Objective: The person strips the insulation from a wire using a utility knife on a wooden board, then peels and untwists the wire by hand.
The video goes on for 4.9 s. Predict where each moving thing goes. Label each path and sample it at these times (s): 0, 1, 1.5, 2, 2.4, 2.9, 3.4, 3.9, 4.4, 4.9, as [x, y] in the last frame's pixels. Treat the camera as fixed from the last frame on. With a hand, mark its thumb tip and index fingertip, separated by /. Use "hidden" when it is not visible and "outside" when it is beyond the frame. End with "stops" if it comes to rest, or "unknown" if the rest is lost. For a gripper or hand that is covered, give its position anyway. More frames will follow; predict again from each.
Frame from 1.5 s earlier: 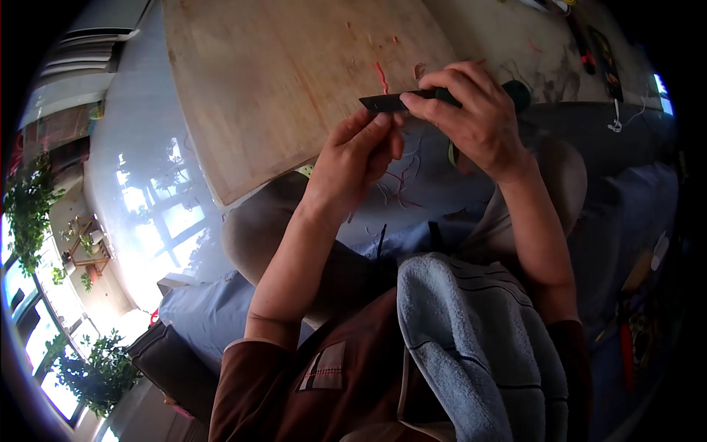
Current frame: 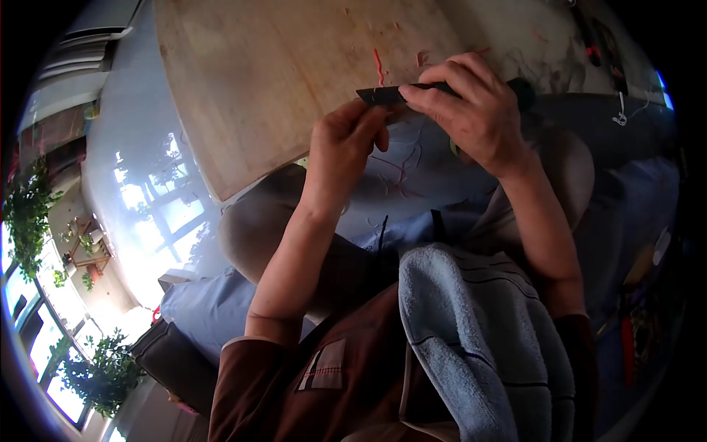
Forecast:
green utility knife: [440, 91] [445, 91] [440, 91] [442, 95] [445, 95] [467, 59] [429, 86] [428, 87] [435, 92] [430, 81]
red insulated wire: [381, 84] [378, 102] [379, 97] [382, 107] [381, 107] [338, 90] [373, 105] [371, 82] [380, 91] [365, 100]
left hand: [381, 109]/[394, 114] [377, 114]/[389, 118] [377, 115]/[389, 118] [380, 122]/[394, 128] [377, 120]/[390, 126] [348, 107]/[367, 112] [370, 114]/[382, 104] [371, 110]/[383, 110] [367, 118]/[380, 114] [368, 110]/[381, 109]
right hand: [428, 102]/[417, 95] [435, 101]/[420, 94] [416, 101]/[409, 88] [422, 106]/[417, 92] [427, 106]/[418, 91] [452, 69]/[445, 58] [423, 102]/[402, 87] [415, 103]/[401, 90] [428, 96]/[417, 87] [420, 93]/[407, 80]

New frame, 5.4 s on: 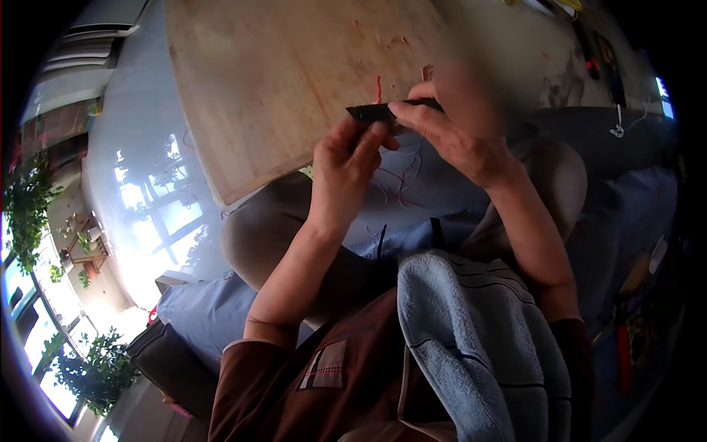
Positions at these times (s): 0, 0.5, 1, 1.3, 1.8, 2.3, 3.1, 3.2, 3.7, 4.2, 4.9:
green utility knife: [426, 106] [435, 49] [442, 89] [454, 88] [459, 87] [474, 93] [449, 70] [451, 71] [462, 85] [479, 91] [464, 119]
red insulated wire: [380, 103] [378, 119] [400, 121] [416, 121] [409, 133] [406, 94] [373, 86] [379, 89] [412, 130] [411, 129] [403, 114]
left hand: [379, 124]/[388, 126] [375, 127]/[395, 119] [396, 125]/[418, 133] [408, 122]/[419, 125] [403, 112]/[419, 125] [389, 106]/[407, 112] [374, 100]/[379, 100] [380, 105]/[385, 104] [412, 138]/[423, 139] [413, 136]/[420, 134] [411, 130]/[424, 141]
right hand: [419, 118]/[405, 110] [454, 66]/[449, 55] [411, 86]/[408, 84] [417, 96]/[411, 88] [422, 98]/[411, 82] [462, 43]/[440, 52] [444, 76]/[446, 48] [449, 77]/[447, 50] [450, 91]/[449, 73] [461, 95]/[463, 81] [443, 130]/[441, 118]

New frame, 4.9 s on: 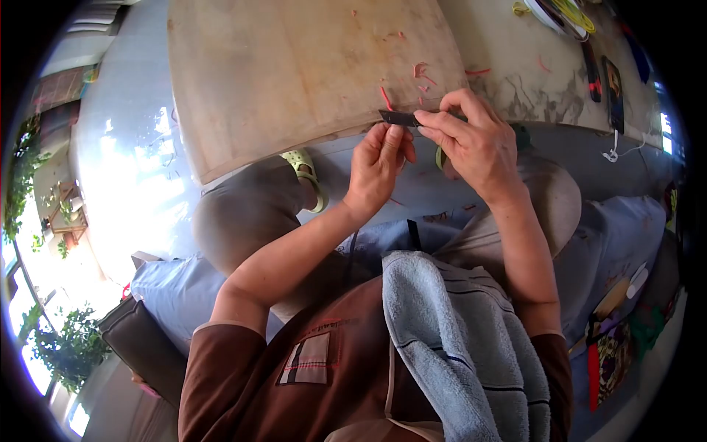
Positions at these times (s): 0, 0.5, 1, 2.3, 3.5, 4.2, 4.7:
green utility knife: [453, 122] [453, 120] [444, 120] [435, 114] [436, 117] [442, 113] [428, 111]
red insulated wire: [391, 109] [383, 113] [379, 113] [378, 120] [378, 122] [381, 118] [375, 117]
left hand: [396, 126]/[409, 139] [388, 127]/[404, 136] [386, 126]/[403, 133] [381, 123]/[397, 139] [381, 125]/[396, 141] [383, 121]/[398, 137] [381, 116]/[393, 134]
right hand: [430, 130]/[429, 118] [432, 132]/[430, 123] [423, 129]/[420, 121] [411, 121]/[413, 113] [414, 122]/[413, 112] [419, 122]/[416, 111] [412, 115]/[399, 101]

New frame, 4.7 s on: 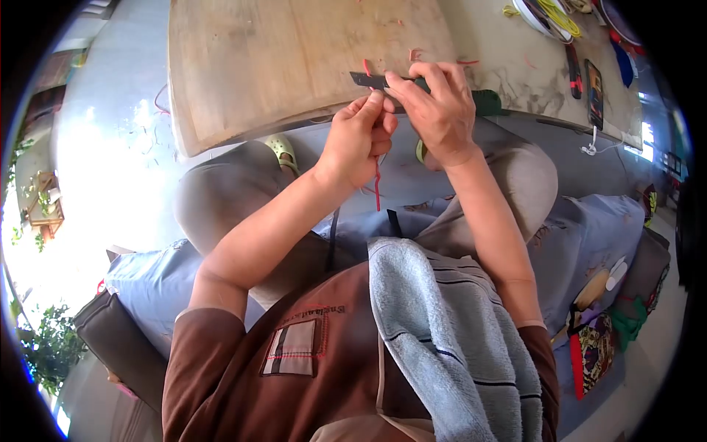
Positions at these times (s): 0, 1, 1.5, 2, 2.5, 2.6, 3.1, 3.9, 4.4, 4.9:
green utility knife: [423, 88] [422, 81] [419, 83] [422, 80] [423, 37] [411, 26] [544, 180] [401, 16] [409, 93] [402, 89]
red insulated wire: [372, 92] [372, 91] [371, 91] [373, 91] [385, 100] [383, 95] [431, 298] [351, 101] stops
left hand: [377, 92]/[388, 108] [374, 93]/[388, 109] [375, 95]/[387, 112] [377, 93]/[387, 109] [385, 104]/[401, 120] [380, 103]/[396, 121] [419, 310]/[449, 304] [350, 100]/[366, 121] stops
right hand: [406, 93]/[396, 79] [407, 89]/[397, 80] [401, 91]/[394, 80] [398, 80]/[398, 71] [392, 26]/[402, 22] [377, 20]/[387, 14] [489, 289]/[451, 241] [412, 37]/[408, 6] [407, 107]/[394, 83] [402, 101]/[388, 79]

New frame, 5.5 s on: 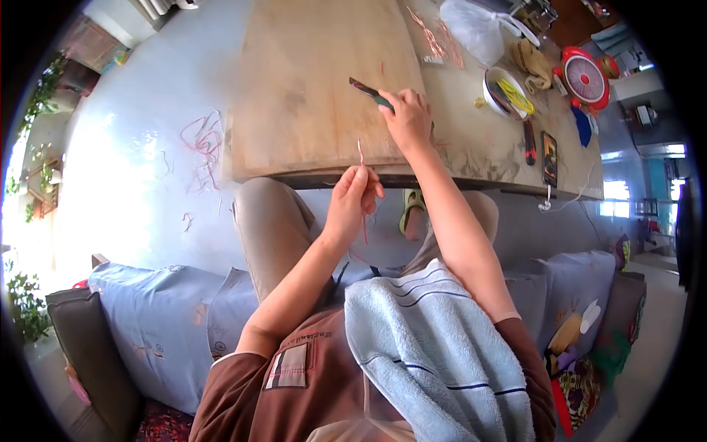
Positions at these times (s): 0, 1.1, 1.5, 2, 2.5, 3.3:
green utility knife: [387, 103] [397, 114] stops
red insulated wire: [362, 171] [408, 323] [388, 255] [395, 214] [418, 223] [456, 237]
left hand: [361, 169]/[373, 180] [374, 313]/[383, 303] [372, 251]/[379, 249] [387, 214]/[388, 211] [400, 227]/[403, 225] [430, 272]/[429, 272]
right hand: [385, 107]/[386, 94] [394, 303]/[394, 305] [399, 245]/[400, 245] [401, 209]/[414, 206] [427, 208]/[430, 206] [515, 159]/[500, 167]

